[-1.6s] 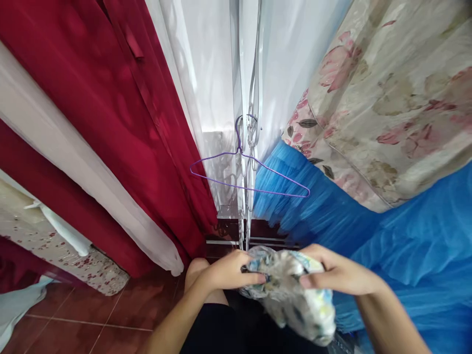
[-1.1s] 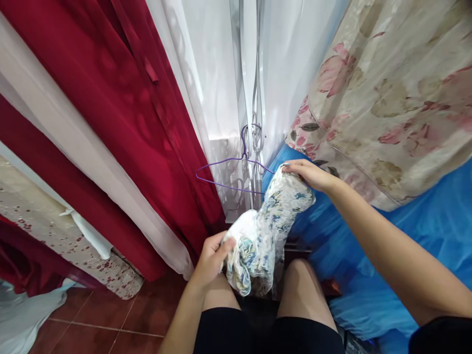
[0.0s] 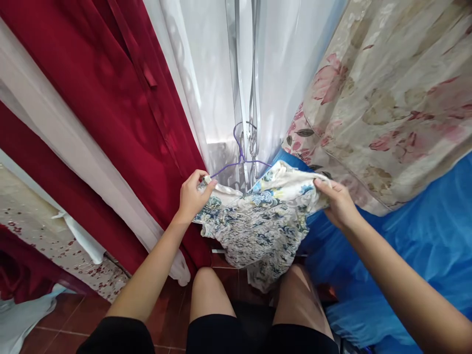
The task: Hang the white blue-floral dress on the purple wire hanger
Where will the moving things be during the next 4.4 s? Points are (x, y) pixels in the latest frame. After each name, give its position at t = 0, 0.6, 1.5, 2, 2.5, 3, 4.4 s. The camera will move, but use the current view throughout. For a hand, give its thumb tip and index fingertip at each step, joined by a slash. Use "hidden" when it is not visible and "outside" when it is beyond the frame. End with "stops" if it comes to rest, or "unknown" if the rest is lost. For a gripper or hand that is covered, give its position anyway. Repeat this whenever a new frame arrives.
white blue-floral dress: (262, 218) (194, 297) (259, 237) (256, 228) (260, 227) (263, 218) (275, 214)
purple wire hanger: (243, 167) (186, 230) (259, 185) (262, 178) stops
left hand: (212, 180)/(208, 178) (221, 182)/(231, 195) unknown
right hand: (313, 181)/(309, 185) (269, 232)/(261, 216) (337, 190)/(331, 197) (263, 262)/(264, 270) (270, 266)/(273, 280) (275, 206)/(273, 212) (282, 231)/(281, 239)

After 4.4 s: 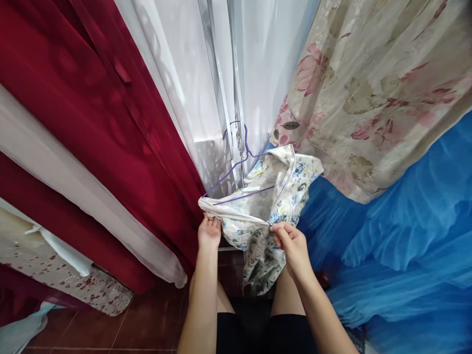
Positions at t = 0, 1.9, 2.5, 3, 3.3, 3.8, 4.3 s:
white blue-floral dress: (264, 209) (279, 285) (239, 222) (232, 224) (225, 230) (252, 224) (251, 225)
right hand: (272, 226)/(271, 234) (289, 286)/(289, 279) (271, 193)/(263, 191) (262, 199)/(259, 202) (260, 210)/(253, 212) (301, 198)/(300, 202) (314, 177)/(286, 187)

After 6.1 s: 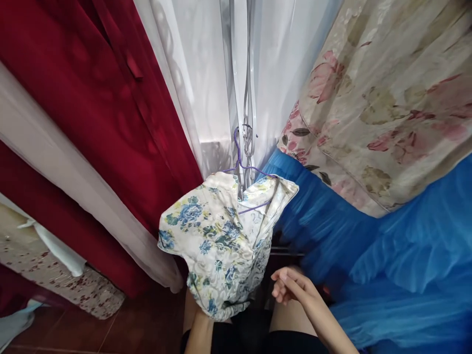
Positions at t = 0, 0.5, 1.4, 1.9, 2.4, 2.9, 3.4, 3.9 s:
white blue-floral dress: hidden (224, 232) (242, 226) (242, 224) (255, 220) (268, 270) (285, 263) (251, 237)
right hand: (279, 271)/(271, 280) (251, 252)/(255, 266) (237, 192)/(236, 201) (241, 214)/(247, 224) (258, 241)/(258, 252) (264, 282)/(259, 267) (312, 223)/(318, 231) (274, 184)/(268, 180)

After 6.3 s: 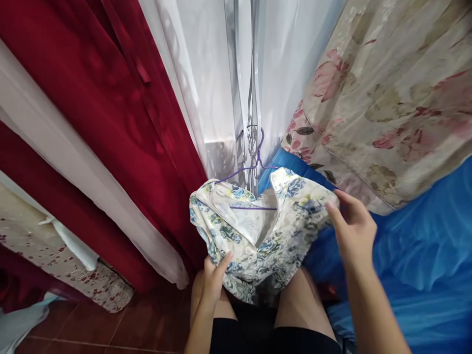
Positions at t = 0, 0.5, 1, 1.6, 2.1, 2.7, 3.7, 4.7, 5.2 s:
white blue-floral dress: (258, 236) (249, 227) (249, 228) (249, 228) (249, 229) (263, 215) (262, 224) (270, 237) (281, 281)
left hand: (230, 252)/(224, 242) (236, 262)/(228, 247) (236, 261)/(223, 243) (248, 264)/(235, 248) (244, 263)/(232, 250) (262, 257)/(262, 266) (232, 169)/(237, 176) (223, 225)/(224, 228) (296, 261)/(301, 269)
right hand: (332, 207)/(335, 201) (249, 247)/(251, 261) (253, 250)/(254, 253) (258, 251)/(261, 255) (260, 250)/(262, 262) (266, 242)/(265, 252) (264, 202)/(269, 213) (286, 244)/(291, 257) (281, 262)/(266, 263)

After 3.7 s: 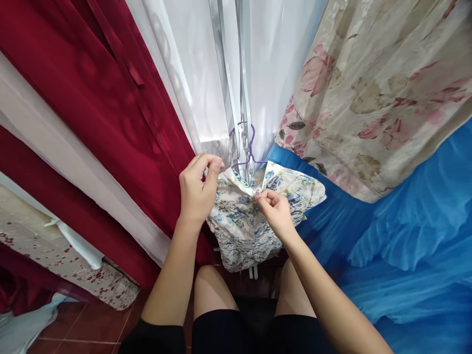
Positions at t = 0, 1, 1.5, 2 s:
white blue-floral dress: (254, 214) (266, 228) (273, 266) (300, 271)
left hand: (223, 163)/(229, 169) (221, 219)/(221, 222) (286, 247)/(292, 254) (263, 283)/(257, 283)
right hand: (257, 194)/(262, 204) (280, 233)/(285, 246) (274, 249)/(261, 252) (342, 237)/(331, 242)

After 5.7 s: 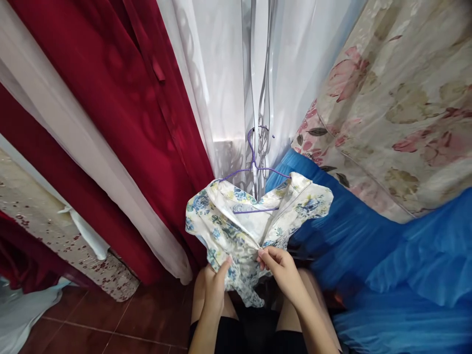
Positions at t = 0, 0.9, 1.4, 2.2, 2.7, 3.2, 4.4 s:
white blue-floral dress: (251, 228) (255, 222) (257, 225) (275, 230) (273, 266) (320, 262) (261, 220)
left hand: (226, 257)/(225, 249) (259, 266)/(262, 267) (246, 186)/(247, 191) (230, 233)/(228, 234) (280, 245)/(283, 245) (268, 265)/(262, 268) (195, 181)/(198, 168)
right hand: (258, 249)/(261, 266) (257, 182)/(254, 195) (258, 204)/(258, 216) (267, 234)/(263, 230) (278, 244)/(280, 246) (347, 211)/(353, 219) (291, 187)/(286, 187)

